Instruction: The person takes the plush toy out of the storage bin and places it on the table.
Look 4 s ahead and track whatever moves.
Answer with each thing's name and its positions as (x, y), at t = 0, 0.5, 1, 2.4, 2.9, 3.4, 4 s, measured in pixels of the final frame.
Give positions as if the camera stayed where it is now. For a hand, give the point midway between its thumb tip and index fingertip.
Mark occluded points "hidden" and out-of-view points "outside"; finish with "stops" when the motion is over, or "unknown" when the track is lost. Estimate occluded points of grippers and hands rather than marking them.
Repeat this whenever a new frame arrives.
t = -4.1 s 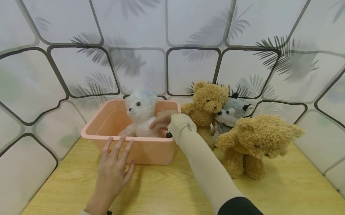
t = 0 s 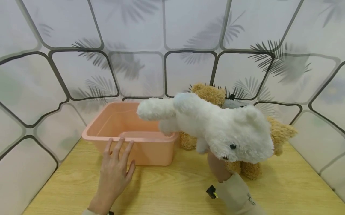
white plush teddy bear: (208, 124) hidden hidden (208, 144) (205, 146) (199, 139) (194, 137)

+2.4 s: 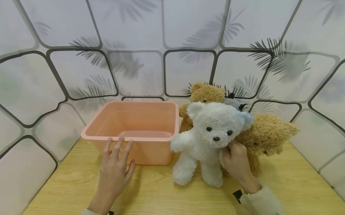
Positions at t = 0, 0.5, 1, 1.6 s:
white plush teddy bear: (208, 143) (205, 145) (199, 138) (194, 136)
right hand: (222, 143) (216, 141) (210, 132) (205, 132)

